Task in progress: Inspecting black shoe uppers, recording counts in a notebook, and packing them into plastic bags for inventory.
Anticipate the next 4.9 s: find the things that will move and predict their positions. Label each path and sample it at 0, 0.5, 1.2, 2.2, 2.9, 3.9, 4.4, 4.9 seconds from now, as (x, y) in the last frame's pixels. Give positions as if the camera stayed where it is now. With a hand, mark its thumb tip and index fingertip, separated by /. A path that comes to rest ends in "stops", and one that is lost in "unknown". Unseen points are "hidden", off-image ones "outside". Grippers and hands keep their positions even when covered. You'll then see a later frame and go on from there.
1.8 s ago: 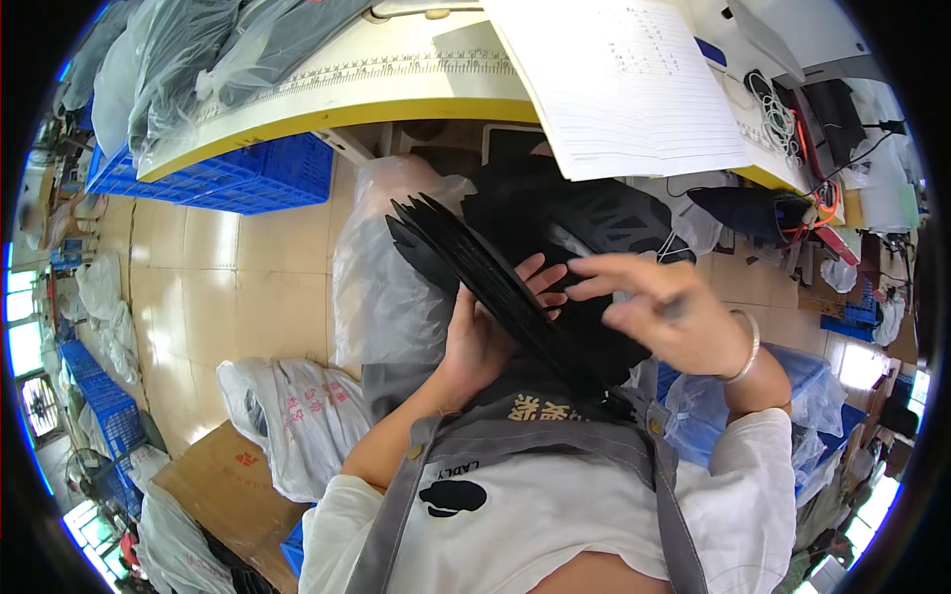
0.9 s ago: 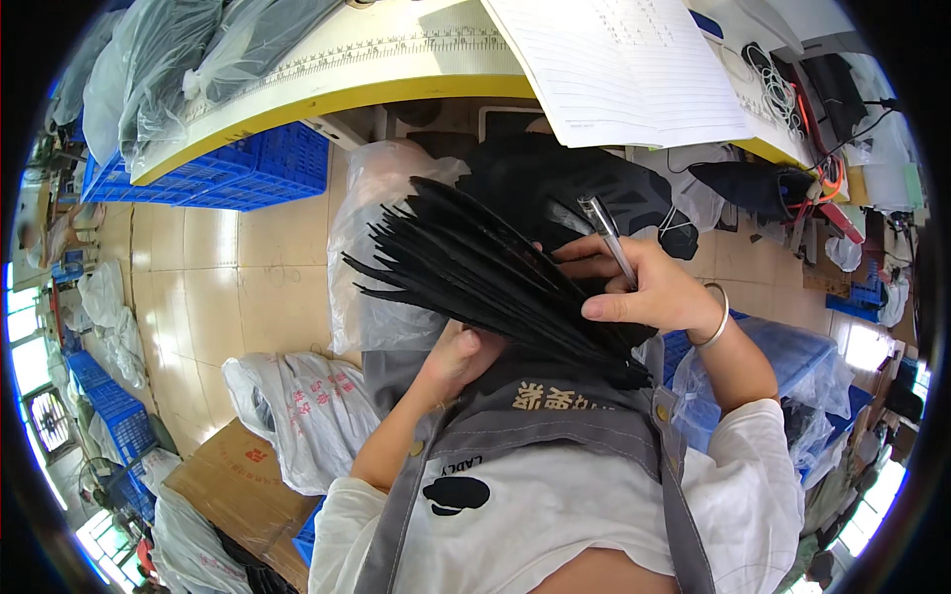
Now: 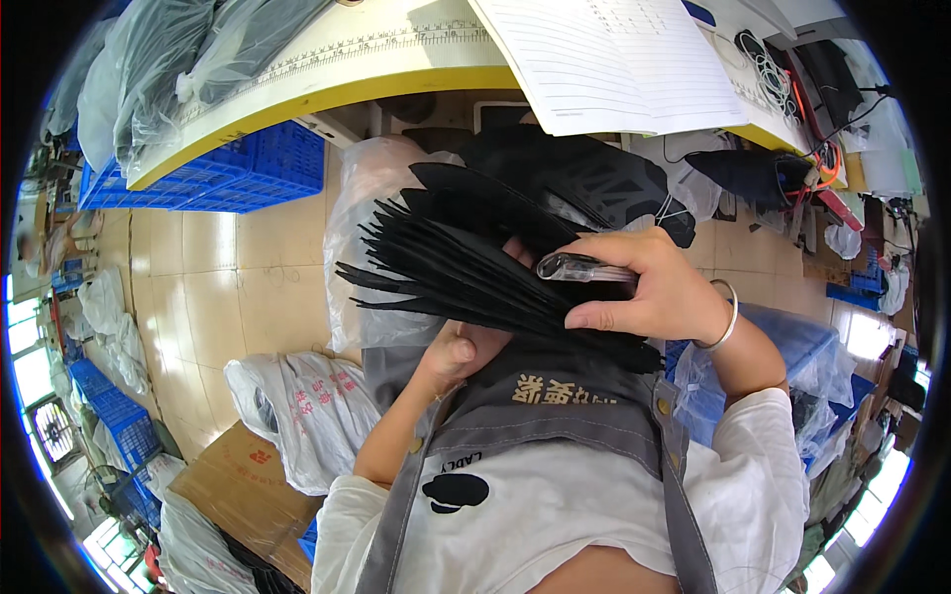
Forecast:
stack of black shoe uppers: (483, 267) (480, 274) (480, 276) (481, 272) (481, 274) (482, 275) (481, 267) (501, 249)
clear pen with black grip: (585, 270) (575, 279) (570, 348) (564, 337) (568, 278) (543, 308) (549, 301) (794, 48)
left hand: (470, 355)/(513, 251) (460, 353)/(502, 269) (465, 361)/(495, 291) (466, 366)/(496, 301) (487, 368)/(505, 293) (474, 368)/(506, 304) (484, 358)/(517, 295) (481, 244)/(524, 221)
right hand: (575, 318)/(568, 266) (573, 340)/(563, 274) (587, 317)/(556, 285) (599, 314)/(566, 281) (575, 332)/(578, 279) (565, 353)/(558, 292) (571, 334)/(555, 282) (753, 10)/(724, 40)

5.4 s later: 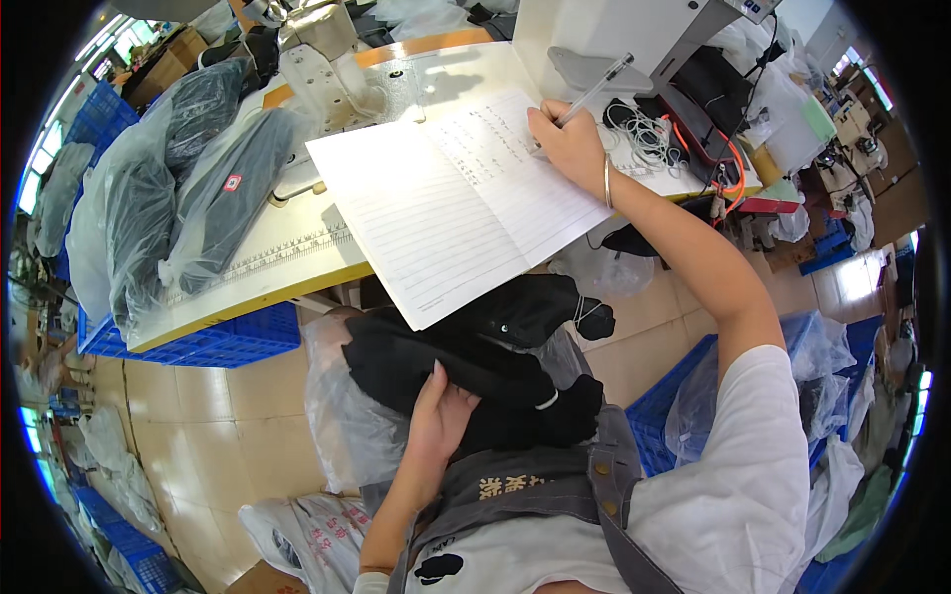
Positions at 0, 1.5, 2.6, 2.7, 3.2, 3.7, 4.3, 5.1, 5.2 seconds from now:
stack of black shoe uppers: (446, 367) (484, 335) (669, 346) (685, 352) (597, 394) (529, 440) (416, 504) (431, 365) (422, 362)
clear pen with black grip: (590, 92) hidden hidden hidden hidden hidden (667, 260) hidden hidden
clear plastic bag with blue-edged sticker: (349, 423) (349, 423) (409, 398) (413, 395) (369, 419) (291, 430) (237, 464) (324, 372) (320, 376)
left hand: (430, 365)/(459, 342) (460, 338)/(478, 327) (505, 363)/(460, 345) (529, 364)/(484, 342) (444, 400)/(431, 398) (372, 420)/(376, 378) (325, 516)/(342, 505) (324, 446)/(321, 443) (316, 438)/(309, 430)
right hand: (529, 117)/(546, 140) (573, 291)/(572, 264) (756, 396)/(743, 333) (769, 398)/(760, 333) (704, 397)/(659, 340) (589, 450)/(531, 355) (364, 505)/(274, 439) (407, 348)/(405, 321) (402, 349)/(399, 311)

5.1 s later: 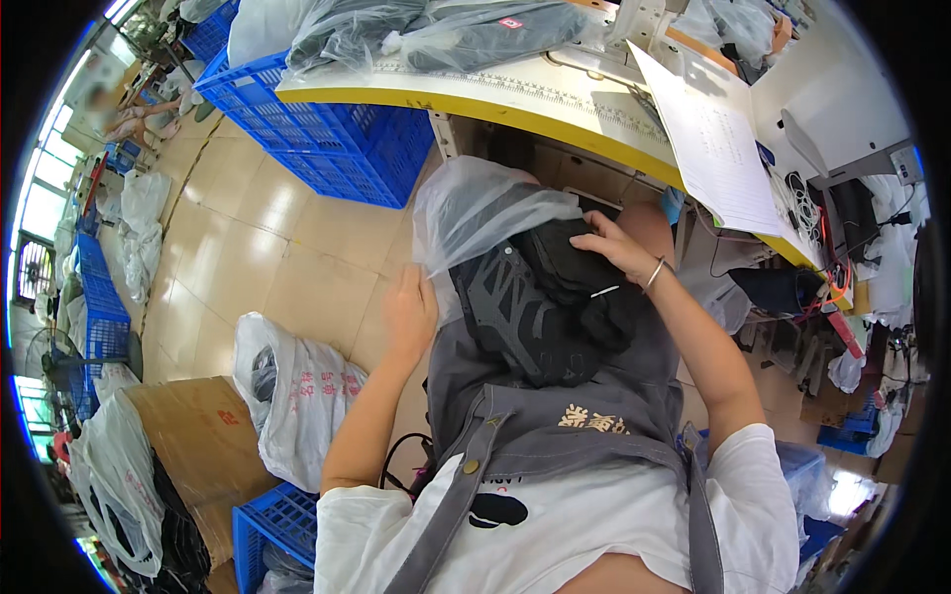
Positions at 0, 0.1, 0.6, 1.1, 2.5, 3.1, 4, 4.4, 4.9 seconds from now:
stack of black shoe uppers: (572, 267) (566, 260) (569, 342) (571, 291) (696, 382) hidden hidden hidden hidden
clear plastic bag with blue-edged sticker: (475, 215) (478, 213) (446, 230) (488, 202) (624, 290) (686, 241) (706, 255) (740, 300) (703, 249)
left hand: (428, 279)/(425, 276) (435, 264)/(429, 254) (551, 292)/(582, 253) (441, 283)/(437, 278) outside/(304, 32) (558, 5)/(541, 44) (734, 232)/(740, 192) (731, 324)/(787, 122) (611, 179)/(655, 121)
right hand: (570, 238)/(568, 221) (567, 236)/(569, 210) (553, 289)/(574, 201) (605, 240)/(591, 251) (873, 284)/(835, 222) (799, 233)/(784, 221) (728, 281)/(737, 232) (810, 211)/(784, 210) (854, 188)/(822, 147)

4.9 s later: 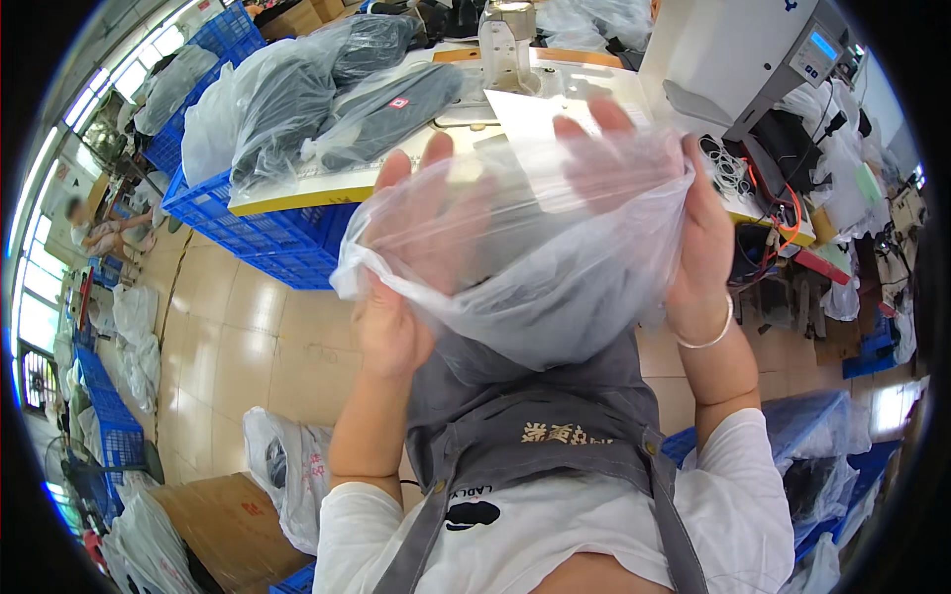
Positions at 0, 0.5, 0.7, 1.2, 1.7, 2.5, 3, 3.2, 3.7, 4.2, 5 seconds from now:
clear plastic bag with blue-edged sticker: (535, 260) (578, 355) (555, 354) (537, 365) (558, 428) (560, 360) (534, 377) (540, 358) (575, 340) (555, 337) (566, 340)
left hand: (392, 244)/(442, 176) (554, 358)/(538, 366) (580, 386)/(605, 401) (580, 411)/(587, 379) (578, 394)/(622, 269) (509, 328)/(533, 301) (540, 352)/(534, 316) (525, 340)/(533, 311) (518, 369)/(529, 338) (524, 397)/(511, 382) (577, 329)/(568, 314)
right hand: (699, 123)/(627, 106) (643, 308)/(601, 254) (702, 427)/(674, 422) (562, 365)/(549, 330) (584, 408)/(583, 384) (553, 381)/(563, 304) (568, 359)/(554, 306) (563, 336)/(552, 290) (586, 376)/(605, 344) (592, 347)/(596, 331) (573, 383)/(580, 347)

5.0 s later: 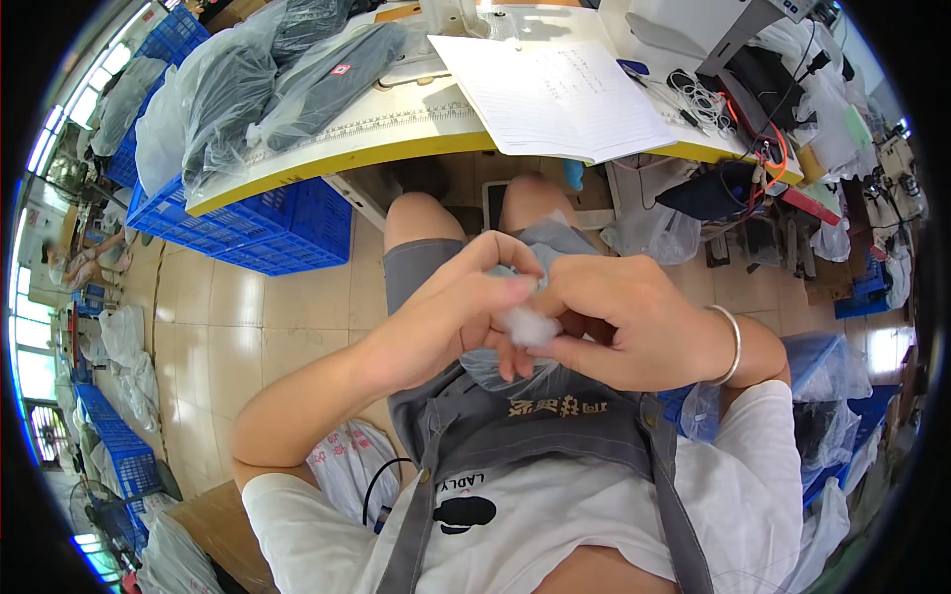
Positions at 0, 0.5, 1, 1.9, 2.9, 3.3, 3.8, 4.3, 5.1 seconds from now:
clear plastic bag with blue-edged sticker: (535, 304) (545, 265) (541, 281) (543, 284) (607, 243) (457, 248) (357, 244) (210, 434) (305, 494)
white plastic sack with red print: (354, 468) (354, 468) (354, 468) (354, 468) (354, 468) (354, 468) (304, 479) (307, 505) (286, 506)
left hand: (544, 293)/(535, 273) (548, 333)/(564, 305) (529, 324)/(536, 326) (492, 312)/(511, 317) (567, 325)/(497, 213) (361, 350)/(345, 287) (323, 497)/(333, 503) (359, 516)/(360, 522) (362, 518)/(358, 517)
right hand: (547, 353)/(551, 311) (578, 371)/(559, 344) (566, 313)/(554, 300) (543, 296)/(531, 230) (582, 274)/(592, 206) (461, 251)/(460, 171) (383, 151)/(367, 112) (190, 460)/(180, 439) (353, 311)/(357, 310)

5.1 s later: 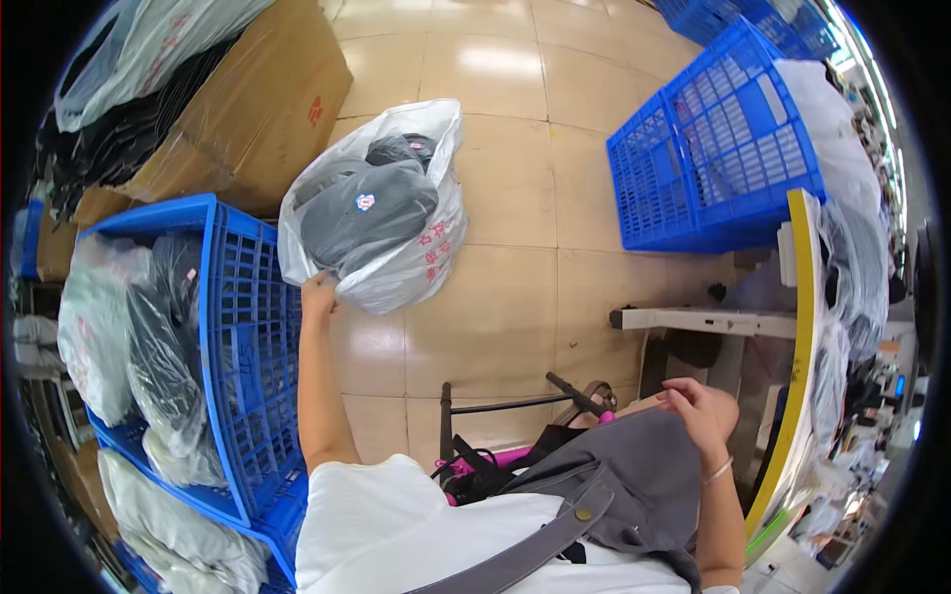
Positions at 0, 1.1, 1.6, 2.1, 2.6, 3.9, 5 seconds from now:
clear pen with black grip: hidden hidden hidden hidden hidden (735, 593) (762, 569)
white plastic sack with red print: (379, 211) (394, 201) (417, 168) stops
bag of black uppers with red sticker: (825, 380) (825, 380) (825, 380) (825, 380) (807, 413) (684, 508) (684, 483)
left hand: (343, 281)/(339, 267) (428, 250)/(419, 249) (443, 235)/(416, 219) (816, 358)/(841, 358) (753, 462)/(783, 460) (619, 557)/(633, 549) (628, 521)/(634, 523)
right hand: (676, 391)/(669, 385) (698, 457)/(690, 452) (693, 476)/(685, 468) (662, 528)/(660, 520) (695, 516)/(699, 502) outside (769, 540)/(753, 552)

